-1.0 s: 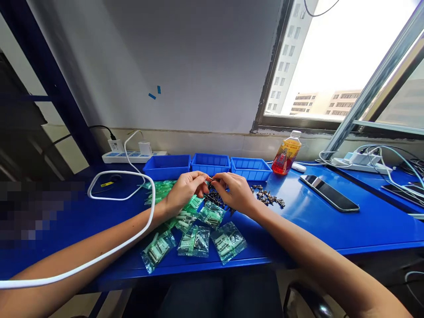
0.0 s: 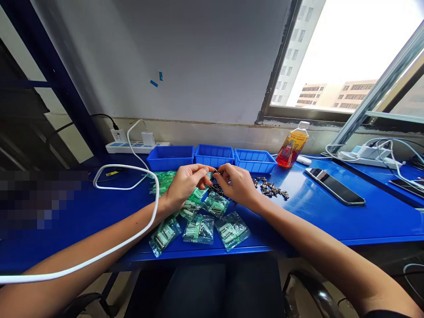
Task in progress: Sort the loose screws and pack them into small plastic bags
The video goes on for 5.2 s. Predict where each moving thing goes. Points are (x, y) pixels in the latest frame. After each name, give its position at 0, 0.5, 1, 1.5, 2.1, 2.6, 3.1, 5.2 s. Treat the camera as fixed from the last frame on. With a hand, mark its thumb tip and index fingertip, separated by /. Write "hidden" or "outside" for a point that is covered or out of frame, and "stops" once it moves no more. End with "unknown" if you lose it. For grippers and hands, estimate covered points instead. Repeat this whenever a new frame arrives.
left hand: (212, 170)/(216, 172) (212, 170)/(215, 173) (215, 176)/(213, 176) (213, 177)/(211, 179) stops
right hand: (214, 174)/(217, 176) (214, 175)/(218, 175) (213, 176)/(216, 179) (214, 177)/(218, 184) (214, 177)/(218, 184) (212, 179)/(217, 185) (209, 180)/(213, 178) (216, 178)/(217, 179)

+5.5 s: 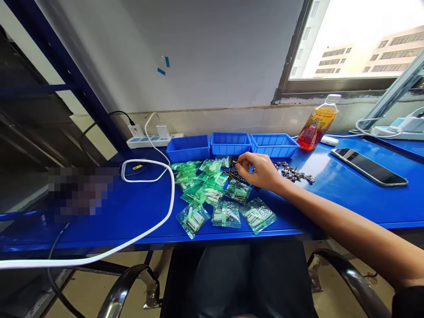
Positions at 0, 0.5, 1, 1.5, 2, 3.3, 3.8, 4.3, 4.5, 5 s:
silver screw: (235, 163) (236, 162) (239, 160) (230, 181) (231, 171) (230, 175) stops
right hand: (238, 166)/(239, 167) (238, 165)/(239, 166) (240, 163)/(241, 165) (234, 182)/(236, 184) (235, 173)/(234, 177) (233, 179)/(237, 185) (233, 177)/(237, 185) (233, 178)/(234, 178) (234, 179)/(233, 179) (232, 179)/(234, 184)

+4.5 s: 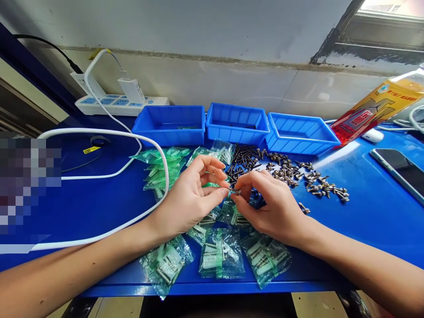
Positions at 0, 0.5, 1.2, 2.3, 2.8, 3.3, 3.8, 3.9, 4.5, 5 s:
silver screw: (234, 192) (232, 192) (232, 193) (235, 196) (235, 196) (231, 258) (66, 299) (78, 298) outside (165, 297)
left hand: (230, 189)/(223, 171) (229, 192)/(224, 174) (229, 195)/(226, 175) (226, 199)/(228, 174) (230, 200)/(231, 181) (220, 289)/(210, 248) outside (64, 314)/outside unknown
right hand: (238, 193)/(236, 195) (235, 194)/(237, 201) (235, 195)/(239, 205) (235, 196)/(236, 201) (235, 197)/(237, 199) (226, 268)/(234, 265) (72, 298)/(100, 276) (77, 303)/(101, 287) unknown

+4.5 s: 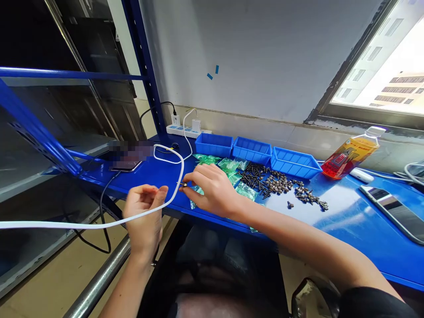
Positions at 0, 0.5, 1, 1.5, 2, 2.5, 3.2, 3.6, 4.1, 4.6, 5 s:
silver screw: (184, 185) (215, 184) (213, 193) (232, 178) (279, 152) (303, 154) (298, 156) hidden hidden hidden hidden
left hand: (169, 187)/(153, 191) (158, 200)/(155, 201) (170, 214)/(170, 206) (235, 175)/(232, 178) (258, 164)/(255, 172) (249, 181)/(256, 183) (248, 175)/(254, 181) (249, 172)/(251, 174) (255, 168)/(255, 171) (251, 169)/(251, 171) (251, 167)/(253, 168)
right hand: (180, 187)/(182, 184) (212, 189)/(215, 186) (211, 196)/(214, 193) (230, 182)/(233, 181) (279, 152)/(278, 153) (306, 154)/(300, 154) (266, 166)/(263, 167) (266, 176)/(260, 175) (263, 175)/(258, 176) (256, 176)/(256, 178) (260, 167)/(257, 170)

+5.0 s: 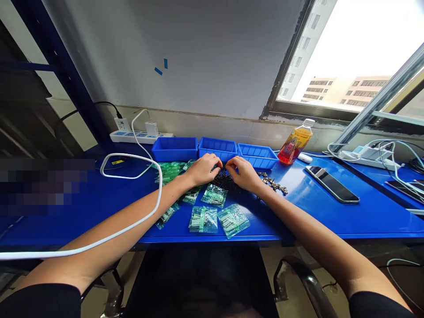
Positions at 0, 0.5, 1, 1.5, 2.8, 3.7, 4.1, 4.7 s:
black screw: (224, 167) (224, 165) (225, 164) (232, 162) (223, 163) (222, 167) (225, 166) (222, 168)
left hand: (219, 169)/(221, 170) (219, 168)/(221, 170) (221, 168)/(218, 168) (231, 171)/(229, 173) (221, 172)/(219, 166) (219, 172)/(219, 172) (217, 176)/(220, 180) (220, 178)/(219, 175)
right hand: (227, 168)/(225, 171) (227, 165)/(226, 170) (228, 164)/(228, 168) (234, 160)/(233, 164) (227, 160)/(226, 166) (227, 163)/(224, 170) (229, 161)/(227, 168) (225, 166)/(225, 172)

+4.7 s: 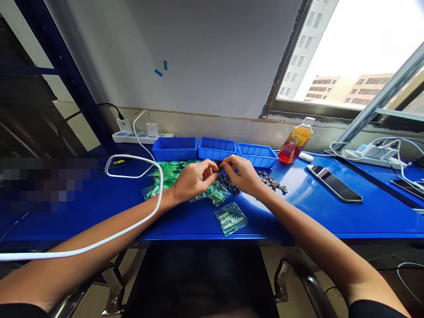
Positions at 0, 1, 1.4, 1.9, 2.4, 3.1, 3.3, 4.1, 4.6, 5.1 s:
black screw: (219, 166) (220, 166) (219, 169) (216, 170) (216, 167) (210, 170) (210, 168) (210, 166) (228, 134) hidden
left hand: (218, 175)/(217, 173) (216, 171)/(215, 171) (214, 169)/(215, 170) (214, 168)/(213, 171) (214, 167)/(209, 179) (209, 169)/(208, 177) (207, 167)/(209, 171) (206, 166)/(207, 172) (209, 170)/(211, 176) (210, 177)/(211, 182)
right hand: (222, 164)/(223, 170) (226, 167)/(224, 169) (223, 170)/(223, 174) (220, 169)/(220, 174) (222, 162)/(218, 164) (215, 168)/(212, 173) (214, 169)/(211, 172) (213, 168)/(211, 166) (230, 140)/(228, 138) (238, 161)/(235, 165)

